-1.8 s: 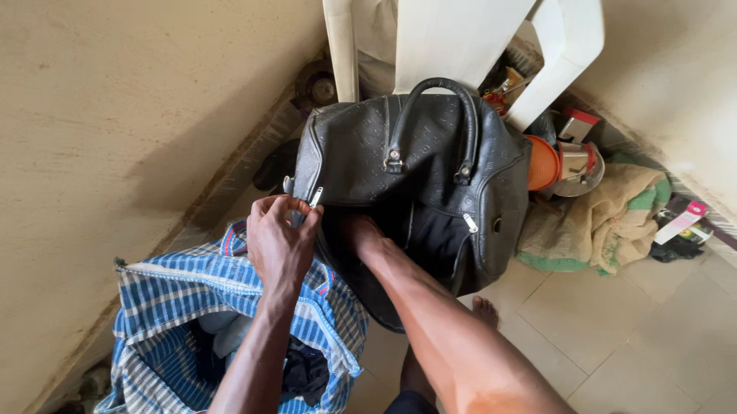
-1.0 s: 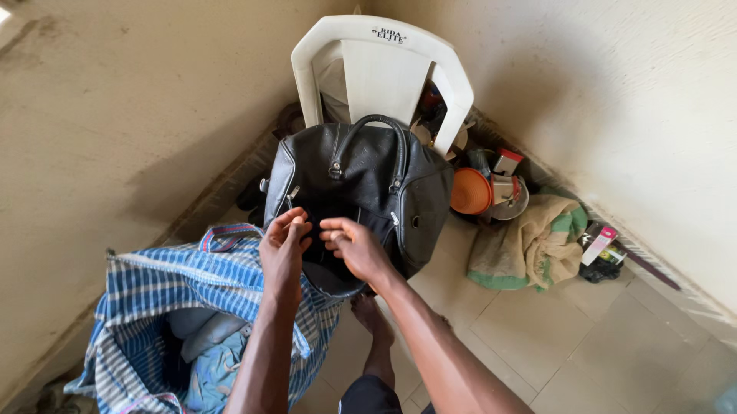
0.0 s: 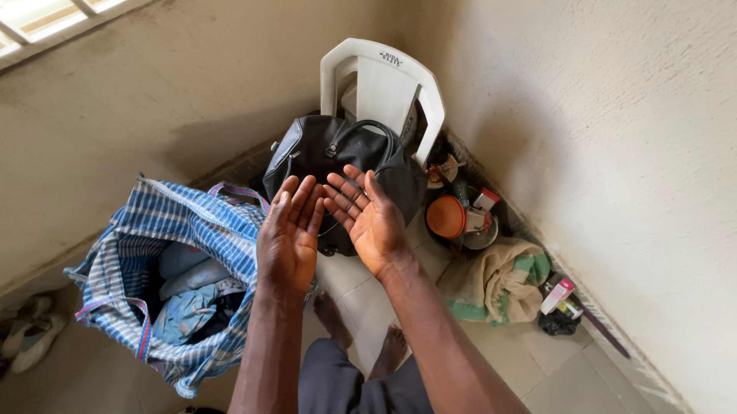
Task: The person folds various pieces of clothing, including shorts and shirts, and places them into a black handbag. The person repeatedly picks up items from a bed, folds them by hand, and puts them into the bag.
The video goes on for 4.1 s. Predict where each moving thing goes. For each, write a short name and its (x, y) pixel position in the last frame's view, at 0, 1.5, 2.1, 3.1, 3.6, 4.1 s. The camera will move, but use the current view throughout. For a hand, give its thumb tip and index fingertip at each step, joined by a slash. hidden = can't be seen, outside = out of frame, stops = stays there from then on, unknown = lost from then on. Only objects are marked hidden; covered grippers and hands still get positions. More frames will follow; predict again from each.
left hand: (281, 196)/(294, 179) (89, 404)/(125, 352) outside outside outside outside
right hand: (374, 174)/(347, 169) (207, 350)/(181, 335) outside outside outside outside

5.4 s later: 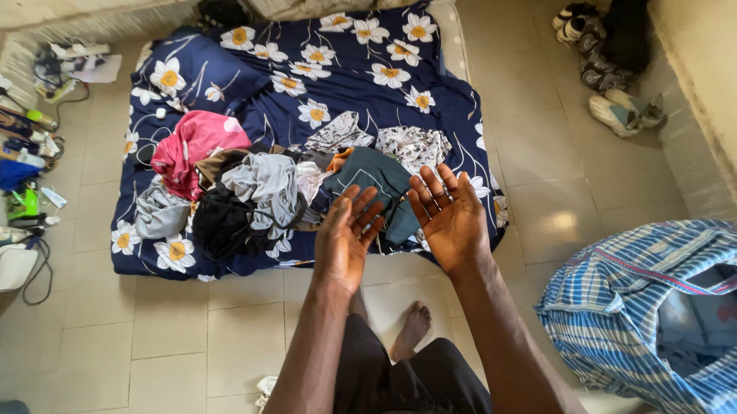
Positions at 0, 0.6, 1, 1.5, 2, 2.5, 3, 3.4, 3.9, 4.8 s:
dark green garment with white stitching: (374, 184) (374, 184) (374, 184) (374, 184) (374, 184) (373, 188) (372, 195) (364, 198) (370, 150) (388, 17)
left hand: (346, 200)/(356, 188) (302, 189)/(312, 181) (322, 170)/(331, 168) (341, 182)/(345, 184) (354, 177)/(342, 157) (345, 162)/(341, 159) (343, 164)/(343, 164) (332, 170)/(337, 167) (331, 109)/(345, 101) outside
right hand: (466, 174)/(443, 170) (430, 184)/(413, 180) (417, 163)/(404, 164) (412, 157)/(401, 163) (408, 161)/(398, 168) (394, 159)/(384, 167) (391, 163)/(379, 171) (389, 172)/(377, 178) (391, 189)/(407, 181) (447, 140)/(429, 136)

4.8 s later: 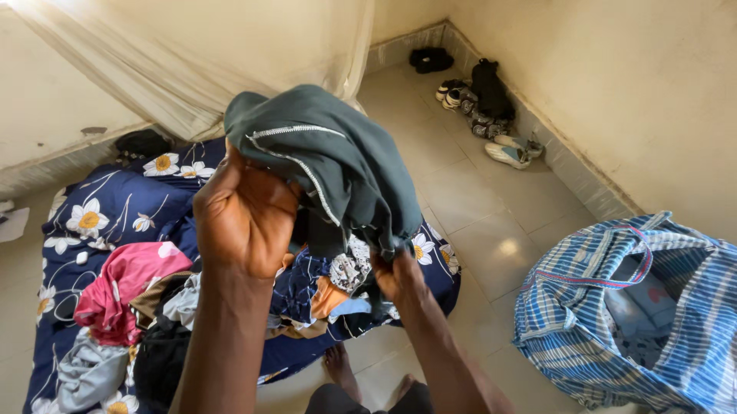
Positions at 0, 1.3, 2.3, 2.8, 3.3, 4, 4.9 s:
dark green garment with white stitching: (328, 167) (368, 254) (308, 191) (260, 188) (260, 199) (298, 195) (370, 195)
left hand: (231, 144)/(252, 117) (285, 172)/(332, 196) (250, 168)/(265, 144) (177, 155)/(202, 126) (182, 122)/(207, 107) (216, 130)/(239, 127) (304, 161)/(290, 92)
right hand: (394, 231)/(380, 230) (363, 250)/(338, 237) (375, 245)/(393, 220) (310, 194)/(324, 180) (304, 200)/(313, 173) (378, 173)/(364, 182) (400, 148)/(391, 143)

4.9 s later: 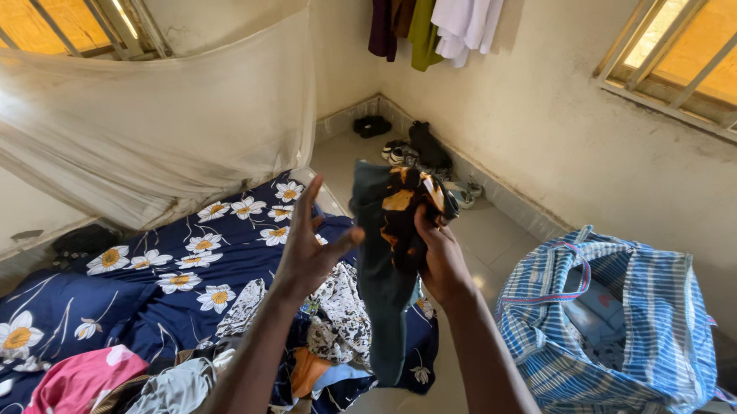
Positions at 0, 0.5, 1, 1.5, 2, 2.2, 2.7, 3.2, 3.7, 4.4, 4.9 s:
dark green garment with white stitching: (391, 253) (381, 290) (375, 330) (335, 292) (323, 304) (329, 304) (333, 285) (394, 273) (446, 288) (472, 272) (456, 300)
left hand: (360, 235)/(327, 180) (365, 241)/(369, 266) (350, 250)/(359, 276) (304, 260)/(282, 242) (286, 284)/(335, 274) (281, 285)/(329, 272) (299, 258)/(346, 242) (362, 238)/(368, 227) (426, 208)/(432, 228) (422, 231)/(422, 235) (434, 254)/(432, 269)
right hand: (422, 210)/(407, 206) (424, 204)/(453, 178) (358, 306)/(352, 263) (341, 248)/(352, 235) (343, 250)/(325, 263) (340, 259)/(352, 258) (319, 255)/(348, 224) (396, 257)/(395, 238) (475, 265)/(461, 246) (487, 252)/(508, 221) (476, 269)/(490, 242)

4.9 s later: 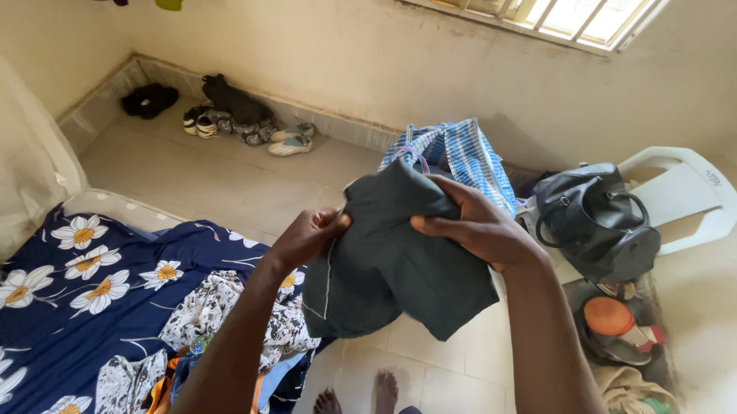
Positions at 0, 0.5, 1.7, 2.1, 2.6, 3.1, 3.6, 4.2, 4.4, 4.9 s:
dark green garment with white stitching: (394, 253) (393, 259) (562, 278) (566, 280) (552, 227) (493, 240) (509, 245) (563, 242) (611, 233) (637, 220)
left hand: (347, 217)/(348, 231) (347, 255)/(371, 243) (534, 223)/(519, 193) (484, 209)/(480, 208) (482, 220)/(489, 224) (451, 196)/(497, 213) (490, 187)/(502, 205) (579, 182)/(559, 190) (618, 205)/(590, 182) (604, 236)/(582, 216)
right hand: (415, 222)/(407, 185) (432, 210)/(404, 216) (596, 253)/(580, 221) (633, 250)/(614, 217) (614, 210)/(596, 194) (534, 224)/(525, 227) (552, 236)/(526, 235) (609, 229)/(591, 221) (665, 229)/(641, 219) (698, 252)/(665, 233)

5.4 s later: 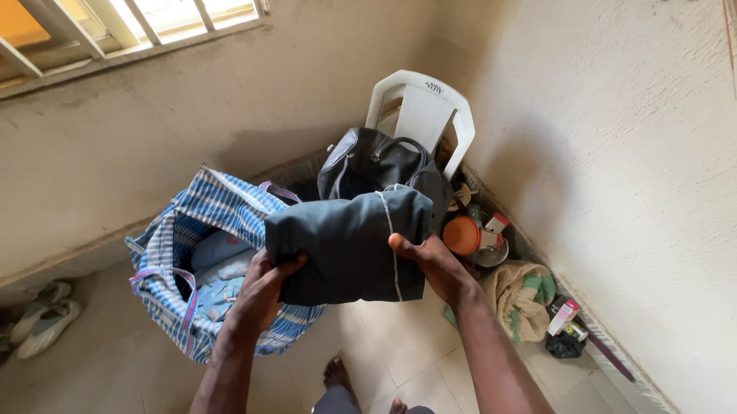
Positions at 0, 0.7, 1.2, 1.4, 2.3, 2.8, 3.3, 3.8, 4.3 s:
dark green garment with white stitching: (348, 247) (316, 201) (326, 195) (341, 175) (329, 171) (319, 174) (334, 172) (350, 178) (383, 187)
black leather handbag: (382, 175) (382, 175) (382, 175) (382, 175) (382, 175) (382, 175) (382, 191) (383, 159) (382, 160)
left hand: (300, 259)/(305, 239) (302, 215)/(299, 196) (315, 205)/(315, 198) (334, 182)/(332, 179) (327, 189)/(335, 190) (317, 182)/(324, 187) (333, 179)/(334, 179) (347, 183)/(347, 187) (379, 179)/(381, 174)
right hand: (400, 239)/(388, 220) (365, 202)/(365, 195) (366, 186)/(364, 188) (387, 166)/(377, 169) (380, 168)/(365, 180) (383, 176)/(379, 181) (398, 194)/(396, 203) (432, 145)/(423, 150) (440, 134)/(426, 139)

